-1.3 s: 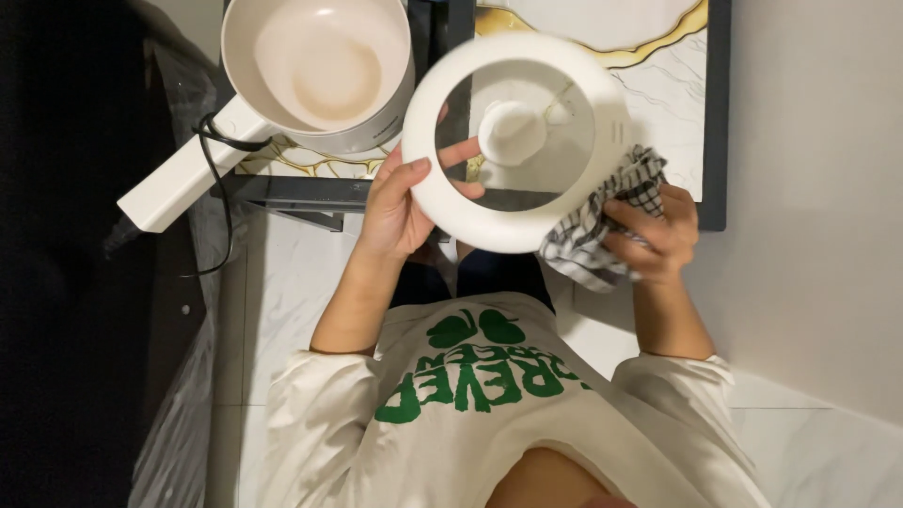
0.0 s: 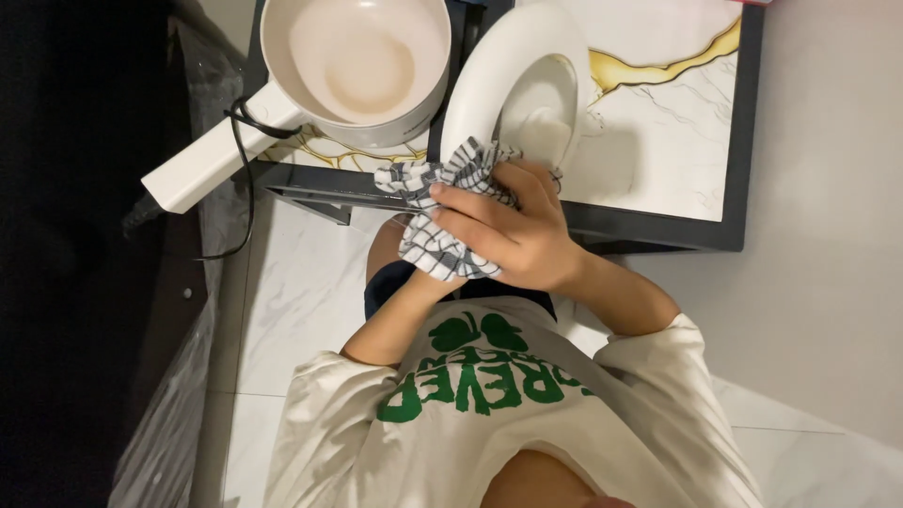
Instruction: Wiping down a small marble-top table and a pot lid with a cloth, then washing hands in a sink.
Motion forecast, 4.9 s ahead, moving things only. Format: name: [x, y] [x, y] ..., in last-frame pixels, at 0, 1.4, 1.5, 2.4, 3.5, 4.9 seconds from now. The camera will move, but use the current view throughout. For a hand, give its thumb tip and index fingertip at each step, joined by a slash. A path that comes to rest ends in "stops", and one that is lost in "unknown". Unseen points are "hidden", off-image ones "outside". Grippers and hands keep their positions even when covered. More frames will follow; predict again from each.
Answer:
white-rimmed glass pot lid: [516, 99] [439, 99] [428, 94] [278, 33] [361, 16] outside
black and white checkered cloth: [451, 209] [573, 117] [544, 121] [516, 176] [565, 145] [565, 145]
white electric pot with handle and cord: [357, 62] [357, 62] [357, 62] [357, 62] [357, 62] [345, 32]
left hand: [497, 246]/[499, 206] [456, 218]/[436, 175] [457, 216]/[432, 170] [263, 124]/[199, 50] [310, 66]/outside [295, 20]/outside
right hand: [454, 233]/[442, 205] [560, 150]/[587, 106] [537, 152]/[560, 107] [506, 198]/[529, 175] outside outside

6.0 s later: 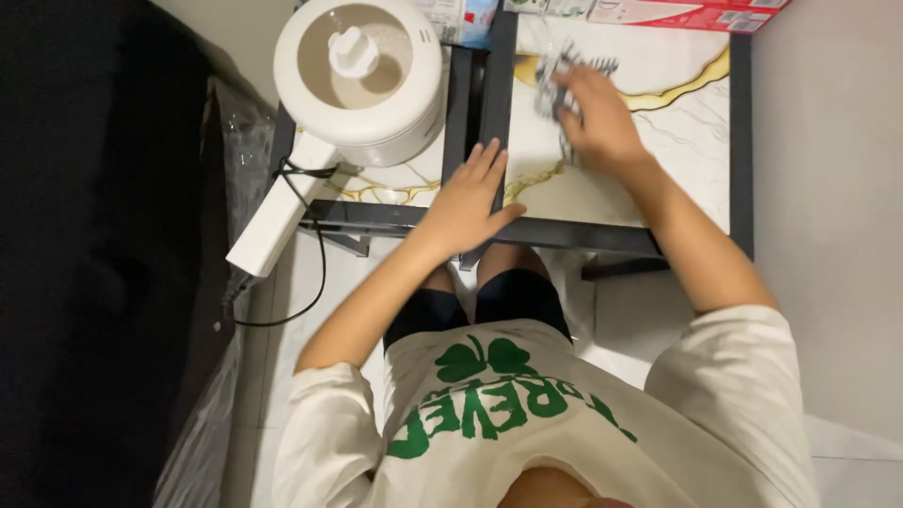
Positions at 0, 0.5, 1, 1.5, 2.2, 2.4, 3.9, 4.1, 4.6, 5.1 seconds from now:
black and white checkered cloth: [567, 92] [475, 125] [709, 160] [540, 194] [596, 196] [499, 196] [667, 91] [714, 83] [526, 59] [488, 105]
left hand: [518, 213]/[501, 153] [488, 193]/[460, 144] [490, 192]/[494, 155] [476, 190]/[473, 148] [475, 193]/[470, 159] [466, 194]/[470, 160] [473, 204]/[476, 164] [471, 205]/[477, 167] [473, 206]/[474, 166] [466, 204]/[463, 162]
right hand: [563, 115]/[557, 78] [493, 160]/[473, 140] [706, 163]/[713, 141] [530, 230]/[530, 206] [600, 237]/[595, 211] [500, 241]/[494, 215] [671, 98]/[680, 71] [724, 85]/[737, 63] [531, 64]/[527, 39] [500, 129]/[491, 107]

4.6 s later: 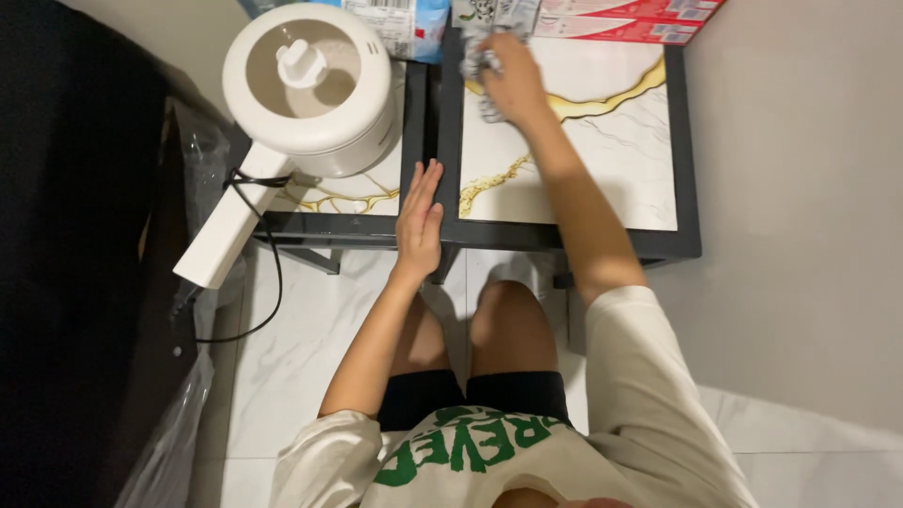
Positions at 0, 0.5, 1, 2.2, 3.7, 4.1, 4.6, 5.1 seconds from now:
black and white checkered cloth: [484, 68] [448, 108] [455, 174] [516, 195] [610, 233] [658, 242] [619, 264] [654, 256]
right hand: [488, 71]/[483, 48] [461, 129]/[450, 108] [462, 196]/[445, 176] [520, 215]/[511, 193] [609, 263]/[601, 246] [642, 256]/[674, 251] [616, 269]/[639, 269] [641, 264]/[664, 265]

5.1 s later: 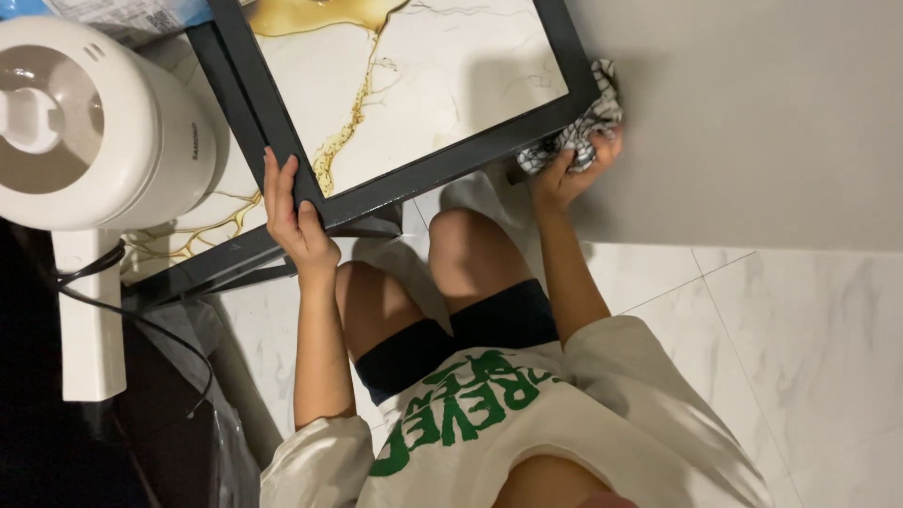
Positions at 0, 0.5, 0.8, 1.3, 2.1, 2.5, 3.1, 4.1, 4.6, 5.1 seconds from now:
black and white checkered cloth: [581, 130] [534, 174] [556, 162] [542, 185] [539, 167] [519, 168] [519, 198] [500, 195] [398, 213] [422, 239]
left hand: [303, 196]/[294, 159] [303, 200]/[294, 164] [311, 194]/[299, 155] [323, 188]/[303, 154] [348, 226]/[299, 196] [359, 228]/[300, 208] [364, 228]/[305, 210] [369, 227]/[311, 205] [348, 226]/[336, 221] [348, 233]/[339, 229]
right hand: [571, 145]/[595, 135] [531, 173]/[554, 164] [552, 169]/[571, 155] [525, 180]/[564, 162] [532, 172]/[556, 169] [513, 180]/[526, 162] [520, 199]/[528, 191] [506, 195]/[507, 184] [390, 225]/[400, 188] [413, 234]/[411, 213]

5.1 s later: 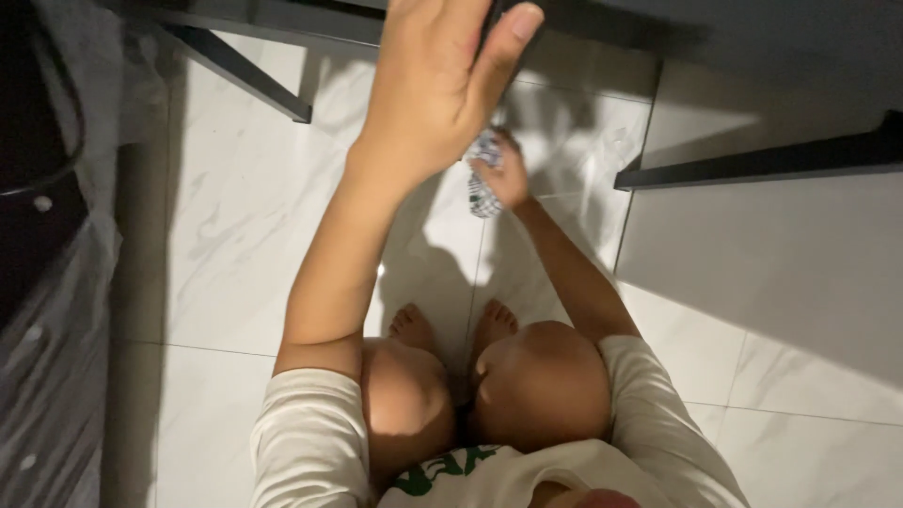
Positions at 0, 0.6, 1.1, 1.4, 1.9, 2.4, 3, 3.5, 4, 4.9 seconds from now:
black and white checkered cloth: [484, 172] [489, 135] [558, 124] outside [469, 139] [595, 68] outside outside outside outside
left hand: [525, 25]/[506, 10] [514, 32]/outside [487, 15]/outside [473, 65]/outside [462, 28]/outside [465, 11]/outside outside [421, 13]/outside [191, 8]/outside outside
right hand: [477, 159]/[493, 133] [458, 154]/[450, 117] [499, 137]/[519, 128] [500, 40]/outside [459, 157]/[450, 149] [525, 124]/[523, 114] outside [538, 60]/outside [338, 68]/outside [134, 30]/outside

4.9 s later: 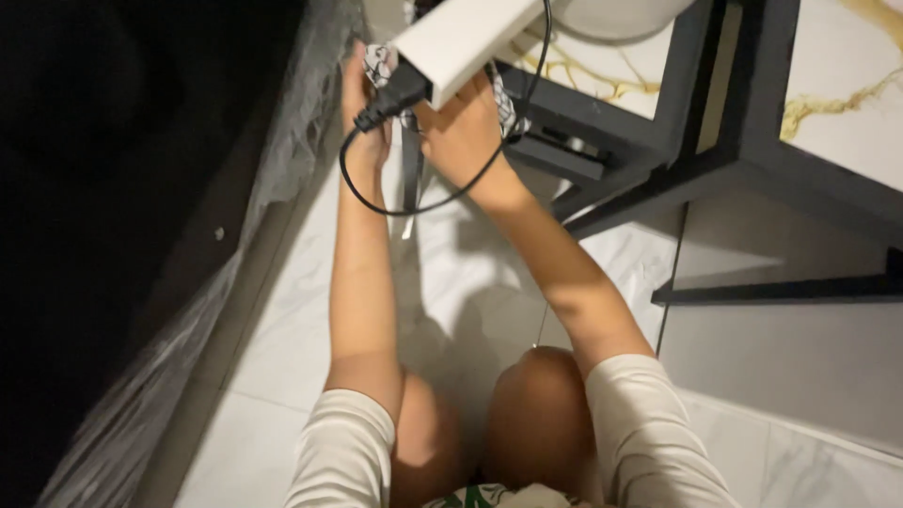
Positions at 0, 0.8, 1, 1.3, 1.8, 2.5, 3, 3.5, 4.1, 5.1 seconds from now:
black and white checkered cloth: [444, 96] [520, 124] [486, 153] [495, 164] [518, 168] [555, 177] [483, 168] [432, 123] [444, 177] [528, 218]
left hand: [366, 58]/[386, 41] [411, 60]/[400, 45] [404, 48]/[404, 44] [400, 47]/[401, 43] [406, 46]/[405, 36] [393, 64]/[388, 38] [399, 66]/[389, 36] [344, 49]/[371, 38] [436, 88]/[399, 28] [417, 91]/[392, 56]
right hand: [426, 120]/[410, 83] [506, 154]/[489, 128] [449, 161]/[439, 136] [475, 175]/[471, 146] [497, 193]/[499, 145] [535, 205]/[543, 151] [473, 180]/[465, 140] [402, 153]/[379, 137] [392, 187]/[387, 177] [494, 247]/[494, 245]

